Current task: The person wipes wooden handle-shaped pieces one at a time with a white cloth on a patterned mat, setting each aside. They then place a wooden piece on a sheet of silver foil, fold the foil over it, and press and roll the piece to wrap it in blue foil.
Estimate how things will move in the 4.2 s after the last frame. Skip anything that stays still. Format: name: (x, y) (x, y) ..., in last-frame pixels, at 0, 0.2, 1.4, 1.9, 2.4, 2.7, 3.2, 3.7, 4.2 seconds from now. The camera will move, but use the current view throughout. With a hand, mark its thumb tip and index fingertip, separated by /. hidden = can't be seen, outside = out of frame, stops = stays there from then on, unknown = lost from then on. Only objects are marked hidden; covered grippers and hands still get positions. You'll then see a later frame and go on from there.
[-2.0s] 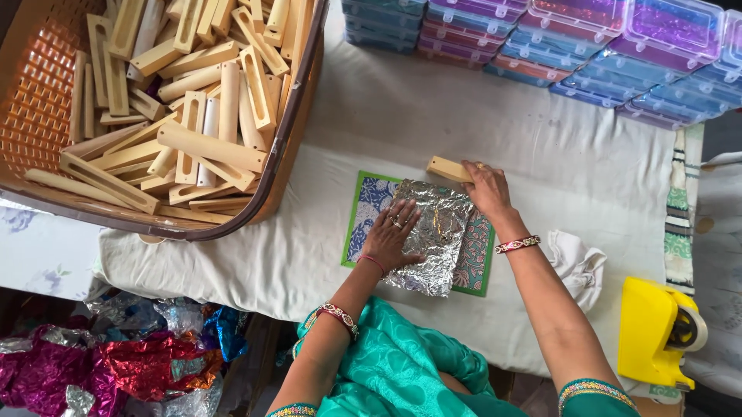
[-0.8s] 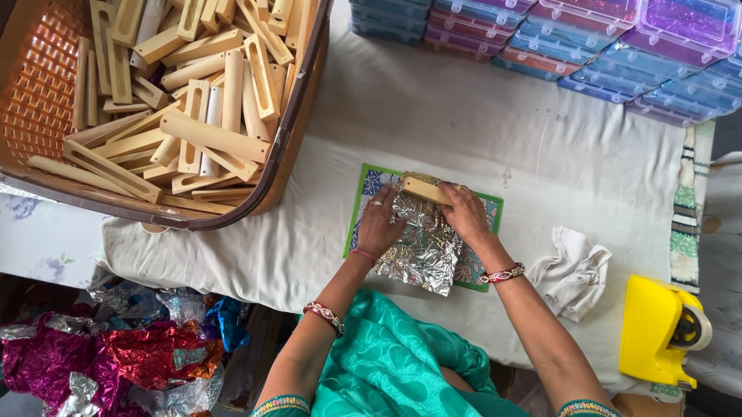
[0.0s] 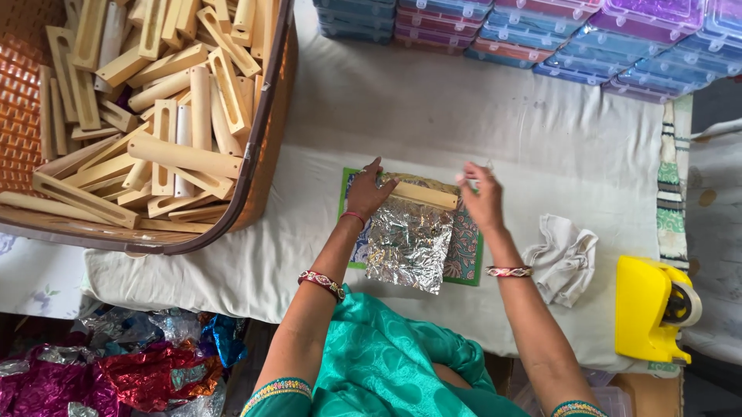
wooden handle piece: (424, 196) (424, 196) (420, 200) (421, 209) (422, 205) (415, 206) (421, 207) (419, 215) (416, 199)
silver and brown foil sheet: (410, 241) (410, 241) (408, 239) (413, 240) (417, 241) (412, 240) (416, 240) (411, 243) (414, 221)
left hand: (396, 179)/(377, 158) (397, 182)/(379, 157) (396, 192)/(390, 185) (392, 207)/(392, 202) (385, 208)/(394, 202) (382, 207)/(383, 199) (406, 210)/(404, 190) (401, 220)/(397, 199) (392, 204)/(387, 185)
right hand: (452, 181)/(460, 165) (464, 189)/(472, 173) (442, 209)/(449, 195) (443, 221)/(450, 209) (440, 210)/(447, 190) (438, 219)/(439, 200) (437, 224)/(441, 205) (433, 237)/(441, 216) (439, 212)/(442, 191)

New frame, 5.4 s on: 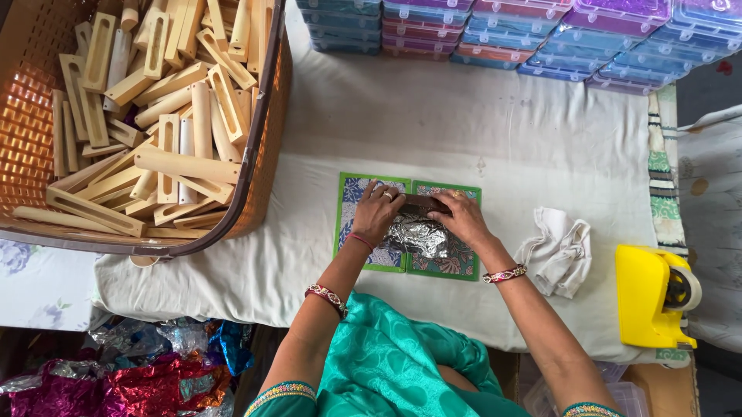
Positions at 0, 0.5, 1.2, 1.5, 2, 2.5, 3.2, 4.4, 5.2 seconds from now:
wooden handle piece: (417, 205) (406, 208) (416, 206) (413, 208) (414, 208) (412, 216) (406, 222) (439, 126) (439, 126)
silver and brown foil sheet: (417, 229) (409, 222) (412, 219) (411, 218) (413, 217) (411, 220) (406, 222) (439, 126) (439, 126)
left hand: (396, 208)/(403, 197) (356, 211)/(354, 190) (396, 212)/(395, 195) (394, 216)/(392, 196) (401, 211)/(398, 187) (391, 221)/(392, 205) (384, 233)/(382, 204) (384, 234)/(366, 209) (226, 347)/(226, 345)
right hand: (429, 216)/(433, 196) (426, 222)/(430, 199) (424, 220)/(434, 199) (425, 221)/(429, 198) (423, 220)/(429, 199) (426, 231)/(426, 206) (426, 235)/(427, 213) (439, 216)/(447, 196) (451, 218)/(456, 202)

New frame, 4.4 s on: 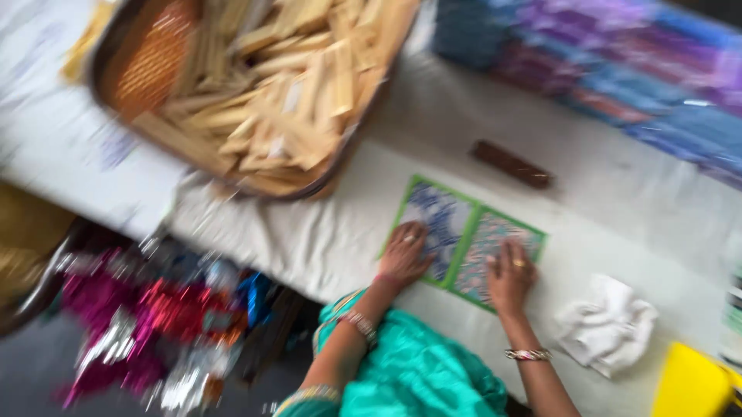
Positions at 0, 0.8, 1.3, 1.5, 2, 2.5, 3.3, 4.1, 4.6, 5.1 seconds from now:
wooden handle piece: hidden hidden hidden hidden hidden (260, 84) (474, 258) (486, 259) (475, 251) (459, 251)
wooden handle piece: (296, 133) (296, 133) (296, 133) (296, 133) (317, 140) (269, 113) (476, 258) (539, 279) stops
white cloth: (606, 326) (606, 326) (606, 326) (606, 326) (606, 326) (606, 326) (606, 326) (609, 337) (519, 289) (488, 256)
left hand: (433, 256)/(423, 226) (250, 304)/(250, 303) (225, 228)/(222, 234) (248, 179)/(244, 148) (309, 153)/(304, 135) (251, 94)/(274, 106) (471, 274)/(472, 265) (462, 278)/(456, 252) (443, 265)/(443, 248) (437, 265)/(438, 250)
right hand: (490, 258)/(504, 242) (500, 264)/(511, 251) (485, 270)/(499, 261) (480, 273)/(493, 263) (479, 275)/(492, 268) (477, 275)/(490, 267) (505, 285)/(519, 276) (608, 317)/(647, 316) (534, 295)/(540, 275) (493, 259)/(492, 246)

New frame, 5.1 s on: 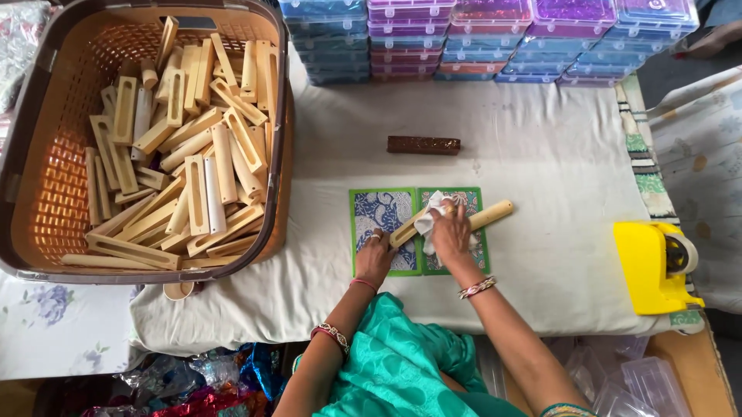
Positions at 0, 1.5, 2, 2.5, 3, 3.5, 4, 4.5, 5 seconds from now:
wooden handle piece: (407, 231) (423, 220) (423, 214) (413, 230) (408, 236) (410, 213) (408, 231) (404, 222) (404, 218)
white cloth: (432, 221) (400, 231) (403, 230) (430, 232) (425, 232) (405, 230) (430, 229) (427, 233) (376, 239)
left hand: (396, 251)/(390, 239) (392, 253)/(387, 246) (398, 249)/(404, 247) (409, 256)/(401, 244) (405, 255)/(396, 245) (403, 256)/(392, 242) (422, 270)/(400, 247) (392, 251)/(385, 240) (392, 255)/(386, 244)
right hand: (438, 222)/(432, 212) (404, 251)/(397, 233) (413, 251)/(408, 236) (436, 230)/(437, 222) (430, 234)/(436, 225) (415, 240)/(414, 227) (434, 231)/(429, 224) (432, 233)/(429, 227) (386, 250)/(385, 239)

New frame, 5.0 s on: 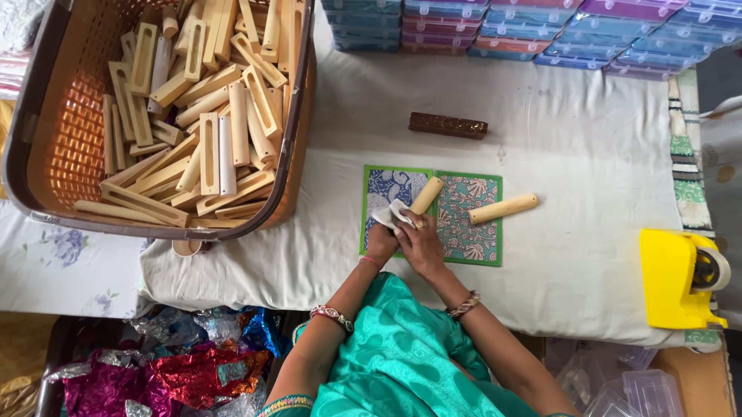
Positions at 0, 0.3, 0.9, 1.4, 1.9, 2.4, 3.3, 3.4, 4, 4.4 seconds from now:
wooden handle piece: (424, 197) (410, 219) (410, 212) (422, 193) (424, 185) (412, 201) (432, 193) (435, 195) (411, 211) (434, 209)
white cloth: (394, 214) (417, 184) (427, 180) (393, 214) (392, 200) (436, 178) (406, 208) (415, 215) (434, 196) (409, 212)
left hand: (406, 232)/(402, 221) (410, 241)/(401, 229) (400, 227)/(400, 219) (392, 222)/(396, 218) (401, 217)/(386, 194) (405, 216)/(399, 204) (409, 221)/(392, 192) (409, 222)/(388, 192) (394, 217)/(394, 216) (404, 232)/(398, 212)
right hand: (403, 227)/(402, 215) (419, 193)/(422, 187) (428, 192)/(429, 181) (401, 231)/(397, 214) (396, 214)/(398, 203) (436, 183)/(440, 176) (410, 224)/(410, 211) (422, 219)/(418, 220) (431, 199)/(435, 190) (413, 225)/(412, 208)

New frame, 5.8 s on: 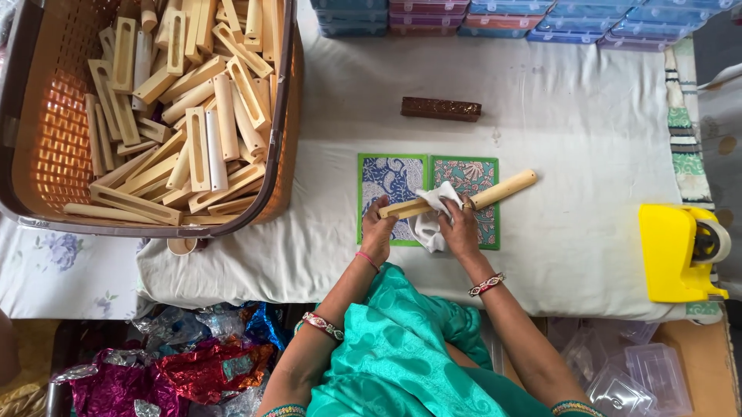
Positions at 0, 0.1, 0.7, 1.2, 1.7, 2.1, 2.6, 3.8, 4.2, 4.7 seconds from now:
wooden handle piece: (407, 208) (409, 209) (407, 210) (423, 205) (424, 212) (426, 207) (423, 194) (405, 193) (518, 199) (587, 208)
wooden handle piece: (503, 189) (503, 189) (503, 189) (503, 189) (503, 189) (503, 189) (503, 189) (503, 189) (511, 190) (522, 193)
white cloth: (434, 217) (434, 217) (431, 218) (443, 207) (440, 212) (443, 198) (455, 226) (431, 227) (557, 265) (557, 263)
left hand: (396, 216)/(385, 196) (393, 209)/(382, 189) (379, 199)/(390, 187) (403, 203)/(399, 186) (411, 230)/(402, 189) (412, 214)/(412, 195) (418, 232)/(413, 220) (394, 225)/(396, 219) (488, 219)/(493, 212) (496, 219)/(488, 195)
right hand: (440, 213)/(442, 198) (440, 215)/(441, 199) (443, 213)/(436, 200) (446, 205)/(450, 208) (446, 207)/(449, 188) (444, 212)/(443, 196) (471, 219)/(470, 211) (436, 242)/(433, 227) (579, 262)/(581, 261) (572, 263)/(578, 260)

